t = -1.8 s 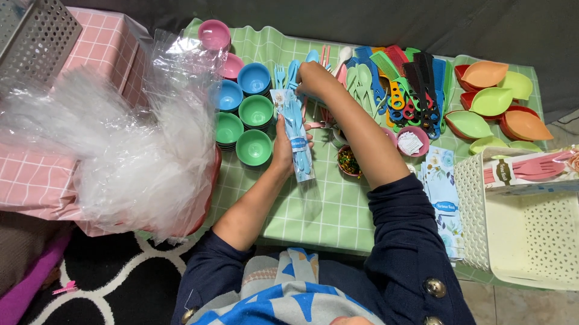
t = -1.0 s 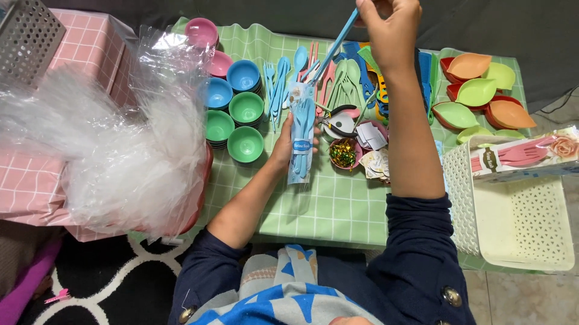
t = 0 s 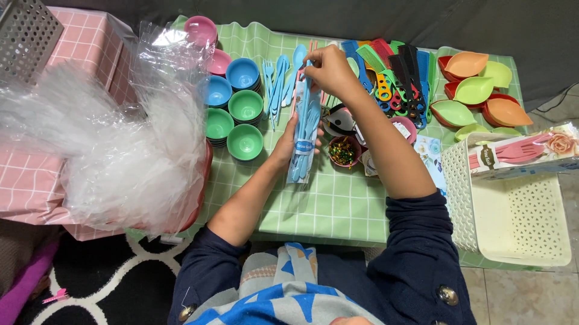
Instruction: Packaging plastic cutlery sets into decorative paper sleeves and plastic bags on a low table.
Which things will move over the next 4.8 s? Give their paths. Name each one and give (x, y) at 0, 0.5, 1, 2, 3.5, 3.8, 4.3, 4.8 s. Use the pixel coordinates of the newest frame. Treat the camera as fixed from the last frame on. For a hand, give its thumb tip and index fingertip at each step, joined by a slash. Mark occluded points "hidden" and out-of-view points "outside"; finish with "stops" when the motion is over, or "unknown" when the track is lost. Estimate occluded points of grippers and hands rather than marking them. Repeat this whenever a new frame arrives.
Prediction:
clear packet of blue cutlery with floral card: (305, 134) (303, 137) (308, 140) (316, 143) (339, 148) (340, 147) (347, 144) (350, 142)
blue plastic chopsticks: (304, 107) (299, 130) (302, 139) hidden hidden hidden hidden hidden
left hand: (294, 113)/(320, 122) (293, 111)/(320, 115) (295, 111)/(327, 123) (314, 157)/(306, 113) (336, 130)/(342, 126) (335, 130)/(340, 126) (345, 123)/(347, 116) (351, 124)/(351, 111)
right hand: (308, 72)/(304, 64) (303, 84)/(301, 85) (318, 90)/(311, 84) (320, 140)/(326, 139) (364, 133)/(361, 130) (363, 134)/(360, 135) (369, 127)/(368, 127) (377, 124)/(375, 124)

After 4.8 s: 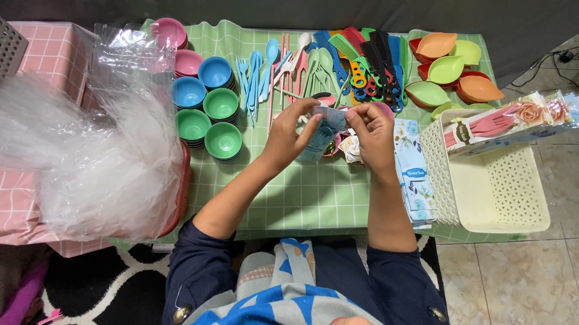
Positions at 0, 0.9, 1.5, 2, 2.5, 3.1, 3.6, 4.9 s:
clear packet of blue cutlery with floral card: (323, 133) (339, 146) (531, 122) (496, 117) (496, 118) stops
blue floral paper sleeve: (412, 164) (412, 164) (412, 164) (412, 164) (412, 164) (412, 164) (412, 165) (319, 125)
left hand: (320, 114)/(318, 101) (277, 100)/(284, 105) (256, 101)/(260, 102) (261, 102)/(264, 103) (262, 102)/(265, 104) (263, 101)/(271, 106) (283, 110)/(290, 116) (312, 143)/(309, 140)
right hand: (346, 112)/(345, 112) (358, 140)/(358, 142) outside (531, 115)/(532, 116) (530, 122)/(564, 105) (403, 165)/(419, 166) (429, 150)/(436, 157) (331, 123)/(333, 132)

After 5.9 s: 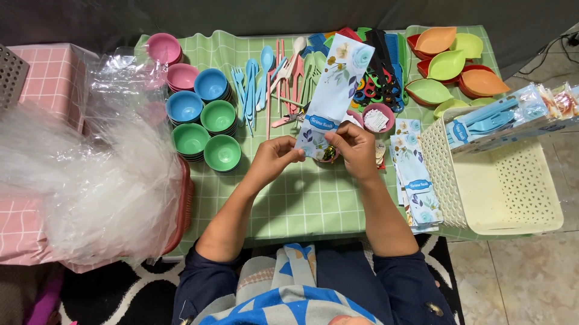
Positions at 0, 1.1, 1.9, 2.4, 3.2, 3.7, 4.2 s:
blue floral paper sleeve: (334, 97) (345, 99) (347, 101) (463, 76) (435, 33) (379, 59) (356, 93)
clear plastic bag: hidden (113, 138) (162, 165) (285, 123) (294, 130) (301, 153) (307, 182)
left hand: (303, 152)/(302, 151) (112, 147)/(63, 131) (146, 171)/(125, 171) (274, 108)/(267, 96) (292, 113)/(285, 96) (302, 118)/(300, 108) (328, 170)/(350, 144)
right hand: (323, 135)/(331, 140) (336, 131)/(339, 133) (338, 128)/(341, 132) (432, 106)/(444, 99) (404, 76)/(415, 65) (368, 88)/(385, 65) (356, 97)/(374, 77)

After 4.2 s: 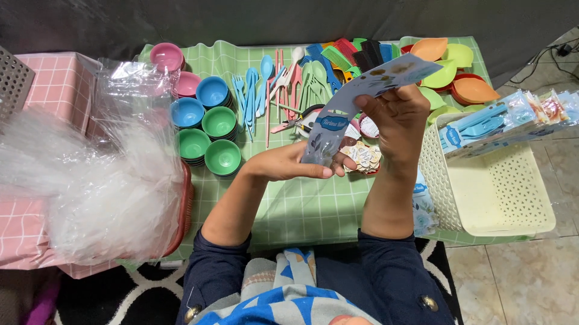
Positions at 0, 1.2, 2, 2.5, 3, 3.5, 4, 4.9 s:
blue floral paper sleeve: (355, 99) (357, 94) (334, 123) (310, 127) (288, 142) (278, 135) stops
clear plastic bag: (308, 185) (309, 199) (304, 186) (297, 173) (286, 170) (279, 155) stops
pale green plastic spoon: hidden hidden hidden hidden hidden hidden (312, 60) (293, 73)
left hand: (328, 173)/(350, 148) (324, 165)/(345, 145) (330, 155)/(343, 132) (271, 109)/(324, 127) (266, 119)/(307, 134) (260, 114)/(296, 121) stops
right hand: (354, 103)/(372, 83) (334, 115)/(353, 86) (345, 102)/(356, 86) (315, 103)/(326, 87) (291, 115)/(291, 90) (315, 56)/(318, 55) (322, 56)/(315, 50) (307, 43)/(297, 35)

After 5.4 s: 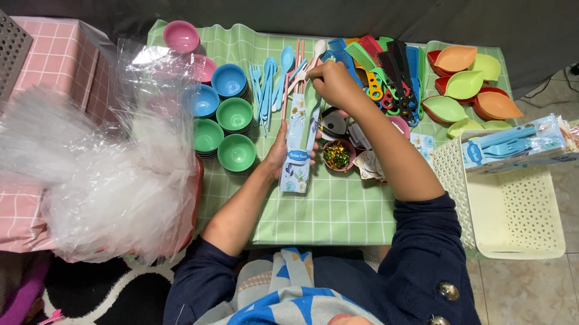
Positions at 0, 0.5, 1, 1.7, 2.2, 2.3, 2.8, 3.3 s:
pale green plastic spoon: (308, 113) (304, 127) (299, 148) stops
pale green plastic fork: hidden hidden hidden hidden (370, 64) (362, 49) (313, 103) (302, 122)
right hand: (319, 82)/(305, 78) (314, 89)/(298, 88) (309, 110)/(298, 112) (346, 85)/(360, 74) (388, 34)/(387, 33) (395, 18)/(394, 14) (321, 62)/(318, 59) (305, 88)/(303, 87)

